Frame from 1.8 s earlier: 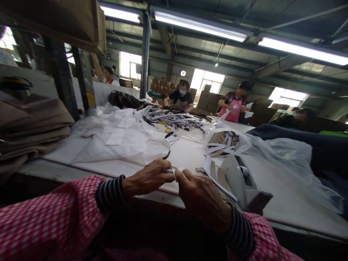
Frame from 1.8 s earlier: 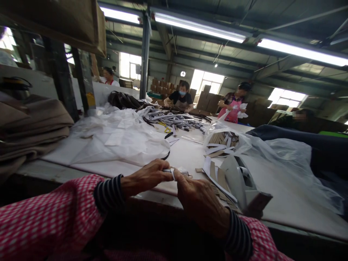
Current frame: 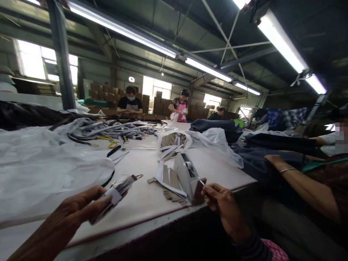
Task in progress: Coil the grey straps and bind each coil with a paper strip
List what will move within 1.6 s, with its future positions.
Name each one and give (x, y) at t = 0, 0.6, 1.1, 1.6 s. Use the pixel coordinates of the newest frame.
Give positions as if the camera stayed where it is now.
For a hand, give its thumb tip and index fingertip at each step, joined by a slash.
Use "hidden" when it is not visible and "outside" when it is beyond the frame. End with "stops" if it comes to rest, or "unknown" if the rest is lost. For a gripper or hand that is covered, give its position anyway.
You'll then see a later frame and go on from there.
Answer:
grey strap with metal clasp: (115, 196) (130, 195) (124, 199) (119, 211)
paper strip: (114, 196) (132, 199) (125, 200) (121, 203)
left hand: (112, 192)/(105, 204) (130, 201)/(128, 210) (127, 202)/(121, 213) (122, 201)/(116, 220)
right hand: (203, 184)/(203, 193) (186, 207)/(191, 218) (129, 204)/(137, 219) (121, 210)/(120, 220)

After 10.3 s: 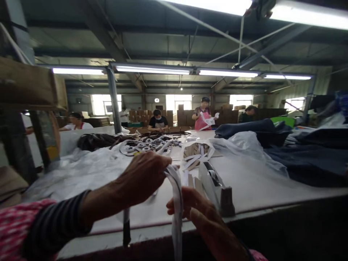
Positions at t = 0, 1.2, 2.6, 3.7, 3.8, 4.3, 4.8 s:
grey strap with metal clasp: (176, 199) (174, 215) (174, 239) (154, 230) (151, 236) (145, 233) (147, 255)
left hand: (168, 170)/(162, 178) (140, 228)/(134, 229) (147, 206)/(137, 214) outside outside (135, 220)/(145, 227) (125, 245)/(118, 258)
right hand: (191, 208)/(176, 198) (205, 198)/(215, 213) outside/(203, 226) (172, 214)/(170, 225) (165, 221)/(168, 238) (145, 255)/outside unknown

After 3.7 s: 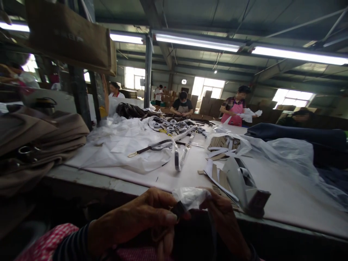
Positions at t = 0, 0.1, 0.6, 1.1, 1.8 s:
grey strap with metal clasp: (189, 199) (187, 203) (180, 198) (182, 215) (181, 208)
left hand: (177, 219)/(188, 223) (181, 218)/(189, 223) (180, 186)/(184, 194) (164, 201)/(157, 207) (160, 233)/(165, 239)
right hand: (203, 192)/(198, 200) (197, 195)/(195, 209) (177, 214)/(170, 223) unknown

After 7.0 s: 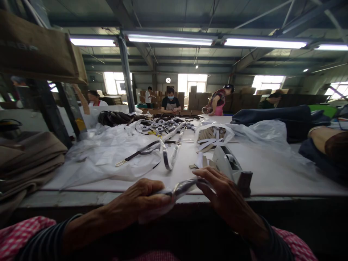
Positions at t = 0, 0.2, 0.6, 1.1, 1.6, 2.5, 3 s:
grey strap with metal clasp: (173, 194) (167, 187) (171, 154) (164, 165) (158, 177) (159, 181) (163, 180)
left hand: (171, 196)/(162, 208) (174, 169)/(175, 183) (166, 135)/(167, 138) (158, 149)/(159, 154) (156, 163)/(162, 171) (155, 190)/(162, 181) (158, 189)/(164, 186)
right hand: (197, 186)/(191, 179) (189, 180)/(182, 174) (176, 157)/(169, 166) (169, 181)/(170, 165) (173, 180)/(166, 178) (162, 190)/(162, 183) (166, 186)/(164, 183)

